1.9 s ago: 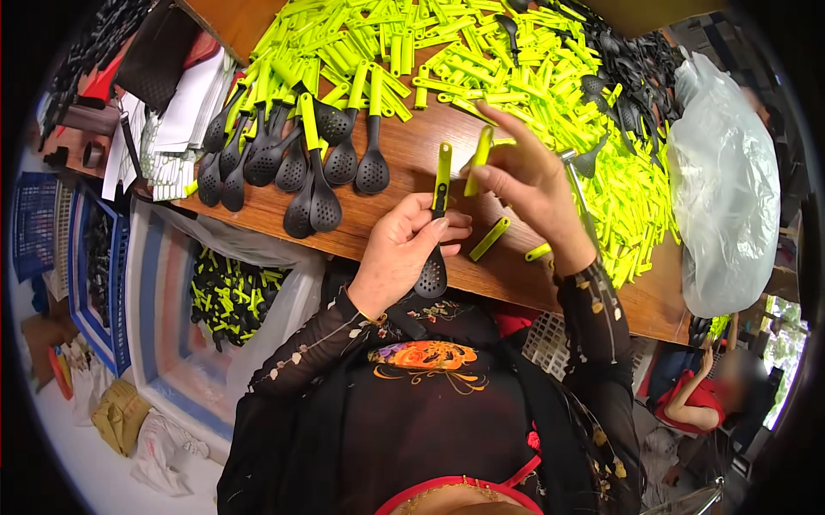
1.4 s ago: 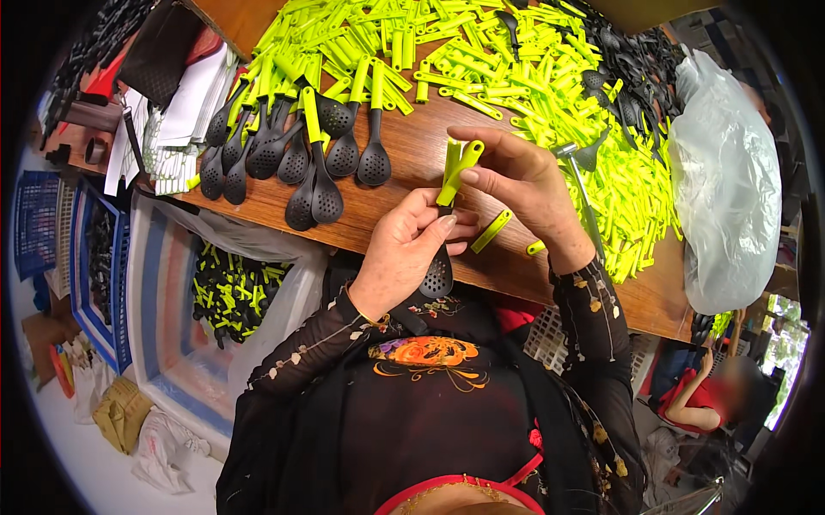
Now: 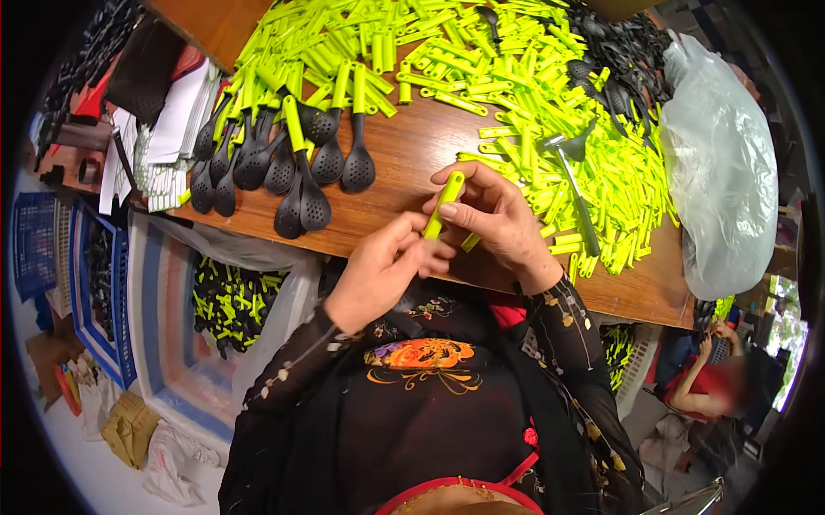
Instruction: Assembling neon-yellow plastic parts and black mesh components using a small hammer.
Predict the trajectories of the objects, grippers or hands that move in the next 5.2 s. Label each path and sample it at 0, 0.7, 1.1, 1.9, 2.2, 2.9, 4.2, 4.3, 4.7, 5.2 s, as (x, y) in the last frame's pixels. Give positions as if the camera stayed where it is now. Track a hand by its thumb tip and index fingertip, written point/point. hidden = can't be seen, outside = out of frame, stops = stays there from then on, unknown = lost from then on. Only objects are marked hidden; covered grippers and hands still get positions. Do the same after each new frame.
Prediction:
black slotted spoon with yellow handle: (427, 242) (377, 276) (372, 273) (370, 266) (370, 267) (367, 270) (359, 281) (358, 276) (359, 273) (360, 270)
neon-yellow handle cover: (445, 205) (383, 246) (369, 247) (369, 241) (368, 246) (357, 244) (360, 260) (359, 255) stops
small hammer: (574, 191) (577, 189) (587, 173) (447, 239) (446, 231) (463, 217) (440, 244) (429, 252) (416, 268) (420, 252)
left hand: (434, 243)/(441, 231) (383, 281)/(391, 271) (381, 274)/(391, 273) (380, 269)/(392, 271) (382, 270)/(393, 272) (369, 273)/(408, 282) (357, 291)/(379, 301) (356, 284)/(375, 294) (360, 278)/(380, 281) (363, 279)/(380, 282)
right hand: (444, 208)/(437, 186) (577, 223)/(586, 200) (604, 222)/(603, 203) (492, 277)/(471, 254) (494, 273)/(475, 248) (505, 264)/(495, 232) (490, 279)/(478, 251) (483, 281)/(469, 255) (477, 285)/(453, 265) (483, 272)/(465, 250)

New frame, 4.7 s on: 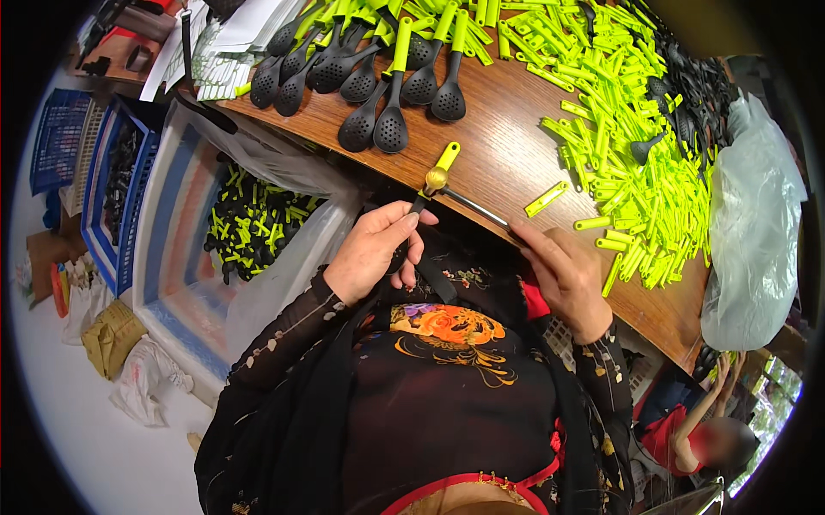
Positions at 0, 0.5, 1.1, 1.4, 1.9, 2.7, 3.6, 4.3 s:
black slotted spoon with yellow handle: (420, 202) (422, 200) (427, 207) (433, 206) (421, 198) (434, 192) (440, 33) (440, 33)
neon-yellow handle cover: (442, 167) (439, 170) (442, 171) (455, 172) (439, 163) (451, 158) (435, 6) (435, 6)
small hammer: (483, 212) (492, 197) (504, 202) (483, 200) (484, 203) (560, 163) (682, 197) (682, 197)
left hand: (415, 212)/(433, 222) (418, 214)/(431, 223) (417, 207)/(402, 242) (418, 198)/(411, 234) (418, 208)/(402, 231) (431, 202)/(426, 228) (483, 158)/(486, 111) outside
right hand: (530, 253)/(518, 222) (540, 240)/(534, 210) (534, 256)/(532, 225) (518, 248)/(511, 214) (530, 250)/(523, 220) (578, 227)/(582, 197) (587, 195)/(594, 178) (661, 111)/(655, 94)

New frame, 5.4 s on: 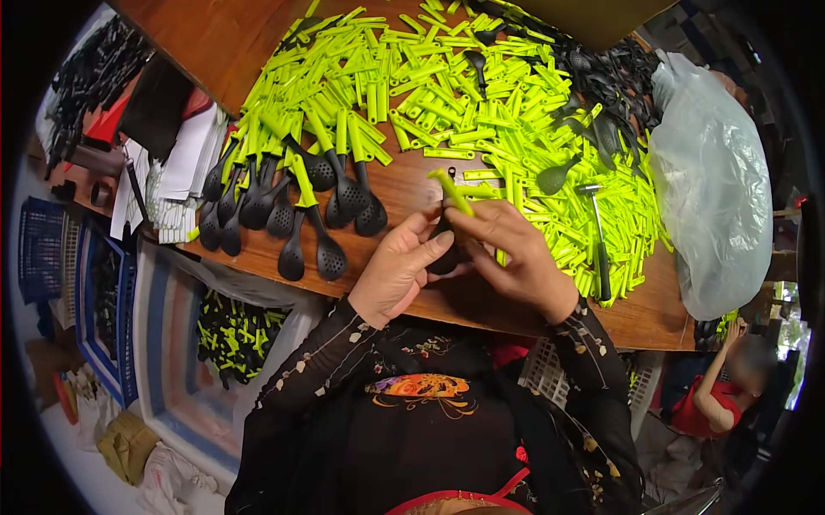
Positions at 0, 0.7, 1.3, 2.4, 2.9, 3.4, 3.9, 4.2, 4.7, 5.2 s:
black slotted spoon with yellow handle: (445, 232) (448, 245) (445, 258) (425, 267) (429, 267) (430, 267) (430, 268) (433, 269) (422, 311) (391, 326)
neon-yellow handle half: (452, 192) (468, 224) (471, 234) (433, 230) (442, 225) (447, 226) (447, 251) hidden hidden hidden
neon-yellow handle cover: hidden hidden hidden hidden (447, 249) (444, 262) (455, 248) (459, 239) (446, 281) (407, 296)
left hand: (446, 227)/(456, 206) (449, 261)/(455, 232) (445, 274)/(454, 237) (433, 268)/(441, 261) (433, 269)/(443, 256) (438, 270)/(448, 258) (441, 271)/(442, 257) (442, 269)/(444, 259) (427, 308)/(435, 305) (394, 332)/(409, 326)
right hand: (472, 247)/(456, 225) (487, 219)/(487, 204) (480, 240)/(477, 222) (488, 174)/(486, 168) (474, 244)/(458, 235) (469, 258)/(453, 251) (459, 262)/(453, 237) (455, 254)/(456, 208) (443, 278)/(434, 269) (509, 258)/(514, 229)

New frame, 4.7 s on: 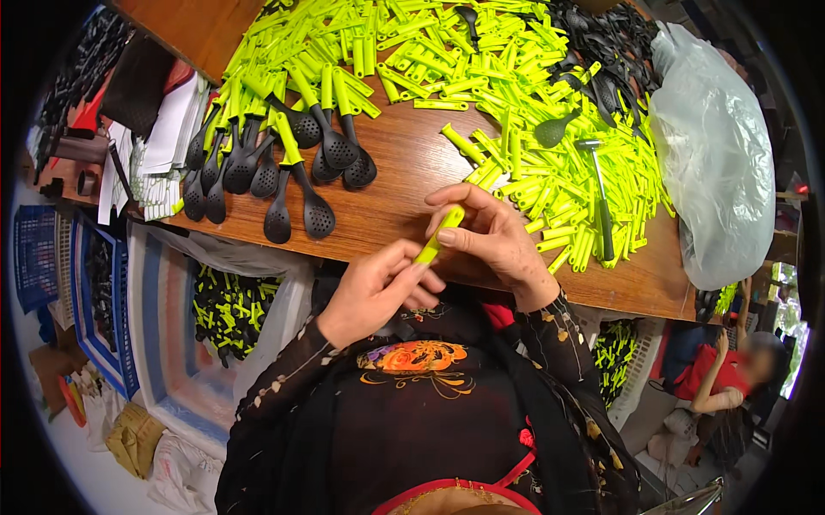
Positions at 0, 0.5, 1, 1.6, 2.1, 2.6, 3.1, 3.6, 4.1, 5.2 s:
small hammer: (601, 196) (601, 196) (611, 169) (444, 275) (458, 251) (459, 238) (450, 266) (435, 266) (429, 250) (455, 224)
black slotted spoon with yellow handle: (415, 269) (384, 288) (388, 280) (387, 279) (386, 278) (393, 277) (379, 278) (379, 269) (377, 271) (377, 275)
neon-yellow handle cover: (440, 236) (399, 255) (402, 246) (398, 245) (395, 245) (410, 247) (379, 242) (380, 233) (379, 241) (383, 240)
left hand: (420, 265)/(429, 263) (386, 294)/(403, 286) (389, 286)/(403, 280) (389, 284)/(406, 276) (390, 284)/(406, 275) (387, 279)/(407, 280) (379, 279)/(390, 281) stops
right hand: (436, 231)/(426, 223) (506, 212)/(510, 181) (610, 216)/(616, 205) (510, 285)/(493, 266) (513, 271)/(494, 250) (504, 265)/(491, 238) (505, 286)/(495, 259) (498, 278)/(476, 260) (489, 270)/(469, 247) (496, 264)/(488, 231)

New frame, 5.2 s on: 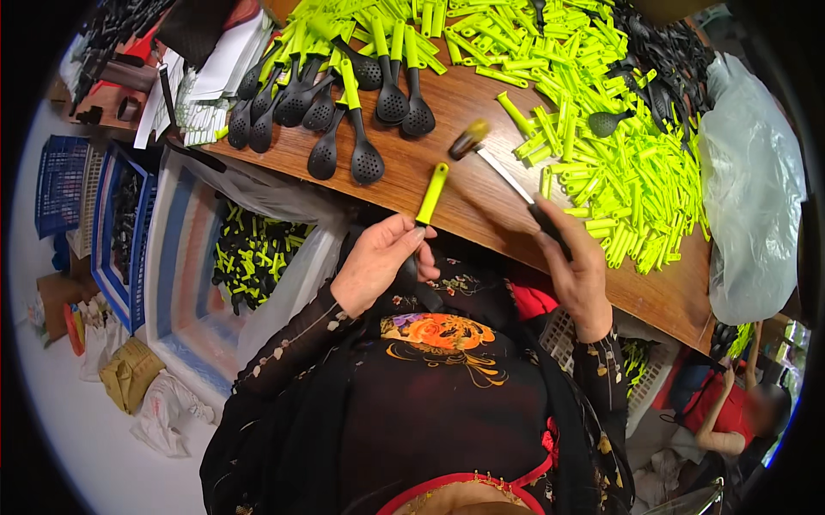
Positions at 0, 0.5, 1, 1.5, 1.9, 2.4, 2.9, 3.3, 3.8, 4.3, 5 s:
small hammer: (512, 183) (639, 183) (589, 186) (488, 198) (556, 146) (662, 219) stops
black slotted spoon with yellow handle: (419, 228) (428, 182) (439, 193) (385, 230) (381, 217) (343, 90) (335, 90) (364, 132) (393, 102) hidden hidden
neon-yellow handle cover: (432, 193) (451, 142) (460, 171) (398, 206) (399, 190) (358, 62) (352, 57) (378, 107) (415, 79) hidden hidden
bunch of yellow-handled black spoons: hidden hidden hidden hidden hidden hidden hidden (394, 92) (416, 88) (436, 72) (445, 105)
left hand: (421, 227)/(432, 235) (421, 155)/(449, 184) (450, 183)/(454, 194) (392, 224)/(402, 234) (389, 204)/(396, 215) (373, 89)/(340, 53) (351, 82)/(344, 53) (389, 150)/(364, 115) (418, 113)/(388, 80) (442, 65)/(423, 54) (440, 101)/(448, 79)
right hand: (540, 239)/(539, 204) (630, 236)/(642, 209) (600, 233)/(610, 204) (517, 245)/(511, 211) (582, 205)/(583, 177) (655, 251)/(661, 238) (477, 122)/(486, 89) (423, 113)/(412, 70) (450, 128)/(432, 89) (473, 94)/(468, 65) (500, 113)/(496, 94)

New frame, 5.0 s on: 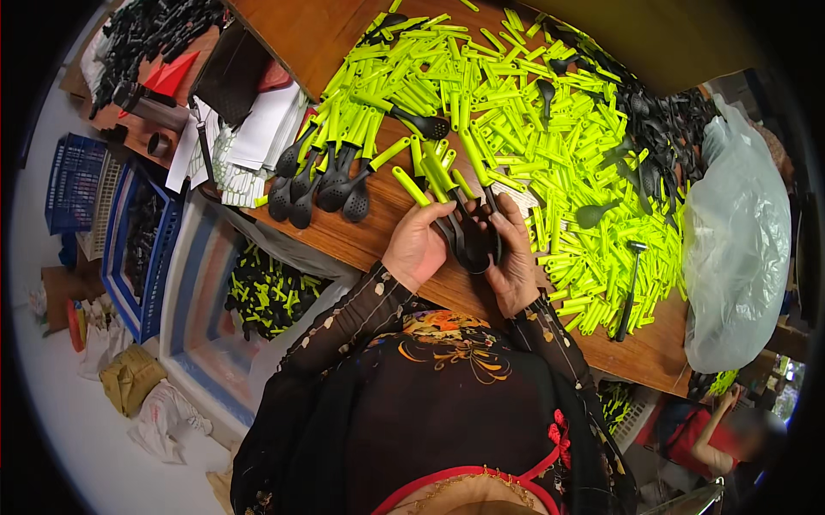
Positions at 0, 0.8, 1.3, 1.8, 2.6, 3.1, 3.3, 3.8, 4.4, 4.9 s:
bunch of yellow-handled black spoons: (455, 206) (458, 214) (456, 222) (429, 236) (276, 302) hidden hidden hidden hidden hidden
pair of yellow-handled black spoons: hidden hidden hidden hidden (426, 230) (455, 192) (455, 193) (465, 197) (305, 275) (256, 310)
left hand: (451, 205)/(459, 183) (463, 206)/(478, 183) (469, 217)/(478, 193) (444, 241)/(450, 211) (290, 273)/(286, 272) (243, 273)/(232, 271) (290, 209)/(281, 195) (387, 179)/(383, 163) (304, 263)/(302, 253) (259, 299)/(245, 300)
right hand: (499, 216)/(497, 195) (506, 220)/(512, 175) (515, 207)/(503, 183) (448, 194)/(448, 161) (424, 211)/(416, 194) (450, 208)/(460, 174) (452, 206)/(454, 175) (466, 198)/(456, 197) (324, 275)/(318, 260) (340, 165)/(361, 108)

